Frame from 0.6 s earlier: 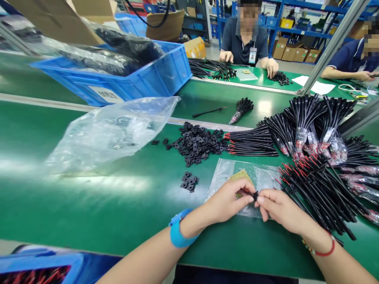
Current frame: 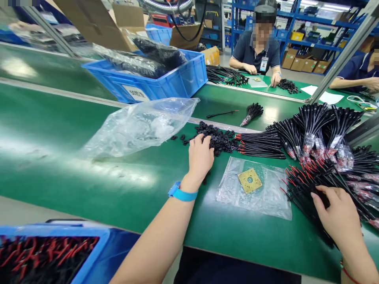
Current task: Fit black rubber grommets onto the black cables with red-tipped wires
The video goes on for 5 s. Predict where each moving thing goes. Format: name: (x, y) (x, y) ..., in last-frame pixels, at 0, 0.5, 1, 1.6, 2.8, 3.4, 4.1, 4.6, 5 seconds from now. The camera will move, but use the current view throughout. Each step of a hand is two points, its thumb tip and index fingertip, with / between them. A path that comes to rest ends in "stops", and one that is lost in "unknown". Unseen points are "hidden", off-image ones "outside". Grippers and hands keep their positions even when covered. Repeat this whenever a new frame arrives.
black cable with red-tipped wires: hidden hidden (259, 152) (275, 187) (274, 180) (275, 185) (274, 195) (274, 201) (275, 194)
black rubber grommet: hidden (216, 152) (224, 153) (234, 156) (250, 171) (258, 177) (262, 192) (263, 197) (263, 186)
left hand: (212, 149)/(213, 141) (216, 154)/(218, 152) (225, 154)/(233, 151) (233, 159)/(238, 155) (250, 174)/(253, 170) (261, 180)/(255, 177) (260, 194)/(259, 196) (261, 199)/(262, 200) (263, 190)/(262, 186)
right hand: (315, 195)/(317, 188) (265, 162)/(263, 159) (257, 150)/(256, 151) (271, 184)/(259, 177) (276, 182)/(268, 178) (271, 187)/(264, 182) (271, 195)/(275, 211) (267, 196)/(269, 216) (268, 191)/(265, 191)

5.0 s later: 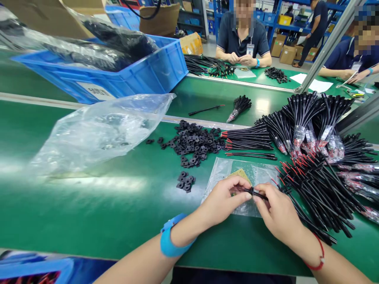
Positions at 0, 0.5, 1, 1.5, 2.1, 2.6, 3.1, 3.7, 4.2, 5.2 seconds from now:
black cable with red-tipped wires: (265, 199) (266, 210) (302, 197) hidden hidden hidden hidden hidden hidden hidden
black rubber grommet: (251, 192) (252, 200) hidden hidden hidden hidden hidden hidden hidden hidden
black cable with red-tipped wires: hidden hidden hidden hidden (250, 151) (265, 153) (264, 195) (260, 192) (261, 193) (266, 207)
black rubber grommet: hidden hidden hidden hidden hidden (217, 162) (221, 168) (238, 174) (245, 179) (250, 202)
left hand: (251, 197)/(250, 192) (255, 207)/(254, 200) (209, 155)/(209, 152) (195, 154)/(199, 152) (206, 156)/(209, 152) (215, 166)/(222, 162) (219, 170)/(224, 170) (238, 179)/(242, 172) (243, 184)/(249, 177) (249, 202)/(259, 203)
right hand: (257, 197)/(254, 196) (253, 202)/(257, 217) (298, 190)/(301, 197) (291, 187)/(296, 189) (254, 156)/(251, 155) (266, 158)/(256, 148) (260, 193)/(250, 186) (260, 192)/(252, 187) (258, 194)/(250, 188) (260, 201)/(264, 220)

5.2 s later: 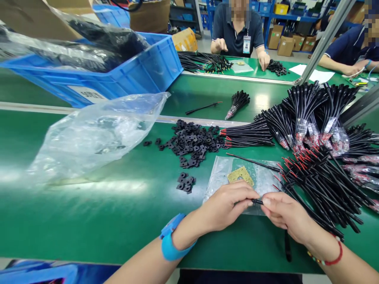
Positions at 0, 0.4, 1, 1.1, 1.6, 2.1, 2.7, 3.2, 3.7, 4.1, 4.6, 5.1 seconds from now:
black cable with red-tipped wires: (269, 206) (268, 203) (267, 207) (268, 207) (288, 194) hidden hidden hidden hidden hidden hidden hidden
black rubber grommet: (253, 201) (255, 195) (253, 199) (253, 199) (274, 184) hidden hidden hidden hidden hidden hidden hidden
black cable with red-tipped wires: (253, 162) (253, 162) (253, 162) (253, 162) (253, 162) (253, 162) (249, 159) (262, 178) (264, 189) (269, 190) (272, 190) (269, 196)
black rubber grommet: hidden hidden hidden hidden hidden hidden hidden hidden (200, 154) (230, 167) (243, 181) (251, 188)
left hand: (252, 201)/(261, 201) (252, 197)/(260, 199) (250, 199)/(258, 200) (251, 199)/(259, 200) (243, 185)/(249, 171) (203, 156)/(199, 152) (201, 157)/(201, 157) (204, 158)/(206, 157) (203, 153)/(204, 152) (230, 167)/(228, 165) (245, 184)/(240, 180) (254, 193)/(248, 188)
right hand: (262, 199)/(268, 219) (258, 193)/(258, 210) (255, 200)/(259, 215) (255, 200)/(257, 212) (278, 193)/(277, 199) (305, 192)/(306, 186) (246, 157)/(243, 159) (264, 176)/(251, 167) (264, 186)/(253, 184) (268, 191)/(258, 186) (269, 192)/(259, 186) (266, 197)/(258, 195)

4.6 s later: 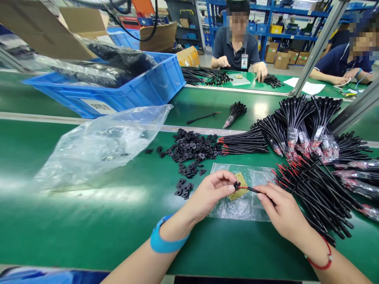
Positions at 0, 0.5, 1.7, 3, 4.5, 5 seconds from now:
black cable with red-tipped wires: (263, 194) (260, 199) (259, 205) (293, 190) hidden hidden
black rubber grommet: (237, 185) (245, 192) (247, 199) hidden hidden hidden
black cable with red-tipped wires: hidden hidden hidden hidden (245, 158) (254, 182)
left hand: (238, 188)/(234, 185) (247, 197)/(242, 192) (246, 203)/(248, 200) (215, 168)/(217, 163) (218, 172)/(224, 165) (222, 175)/(228, 163)
right hand: (262, 197)/(253, 191) (258, 201)/(252, 200) (253, 203)/(254, 213) (286, 192)/(285, 190) (246, 161)/(241, 158) (254, 184)/(242, 179)

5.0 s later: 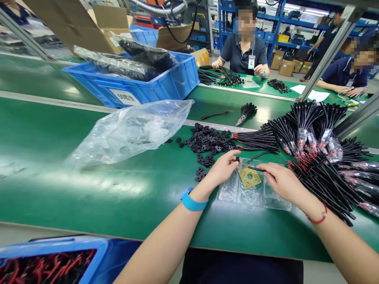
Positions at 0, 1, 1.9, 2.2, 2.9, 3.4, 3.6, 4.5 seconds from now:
black cable with red-tipped wires: (266, 172) (270, 179) (272, 179) (271, 181) (272, 188) stops
black rubber grommet: (237, 159) (248, 167) (258, 173) (259, 177) (261, 184) (260, 183) (260, 185) (263, 188)
left hand: (237, 165)/(242, 155) (245, 171)/(250, 167) (260, 175)/(255, 173) (262, 181)/(258, 178) (257, 184)/(264, 185) (263, 186)/(259, 187) (261, 189)/(261, 188) (260, 190)/(265, 190)
right hand: (267, 174)/(256, 169) (272, 181)/(263, 176) (272, 181)/(264, 178) (271, 182)/(266, 186) (267, 184)/(270, 197) (271, 190)/(267, 191) (269, 189)/(270, 199) (267, 190)/(269, 201)

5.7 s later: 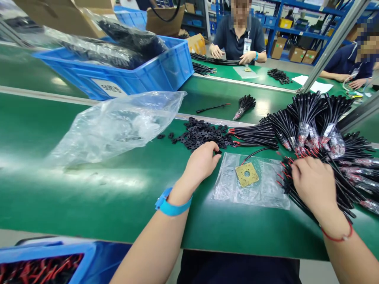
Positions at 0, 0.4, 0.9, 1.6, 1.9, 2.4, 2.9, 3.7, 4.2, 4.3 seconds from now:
black cable with red-tipped wires: (255, 153) (255, 153) (255, 153) (249, 155) (267, 145) (285, 201) (278, 207) (265, 186) (267, 177) (268, 178)
black rubber grommet: (217, 152) (227, 154) (231, 160) (230, 155) (231, 154) (234, 158) (237, 160) (239, 162) (246, 166) (246, 167)
left hand: (219, 156)/(219, 154) (226, 158)/(230, 151) (233, 163)/(235, 162) (234, 161)/(237, 155) (232, 156)/(238, 150) (235, 161)/(241, 156) (238, 163)/(241, 156) (240, 167)/(245, 160) (247, 172)/(251, 164) (246, 173)/(252, 165)
right hand: (295, 168)/(297, 169) (282, 171)/(283, 171) (316, 185)/(313, 183) (252, 153)/(250, 155) (265, 143)/(257, 142) (289, 190)/(282, 195) (284, 215)/(278, 217) (265, 184)/(257, 181) (270, 178)/(262, 173) (269, 179)/(262, 174)

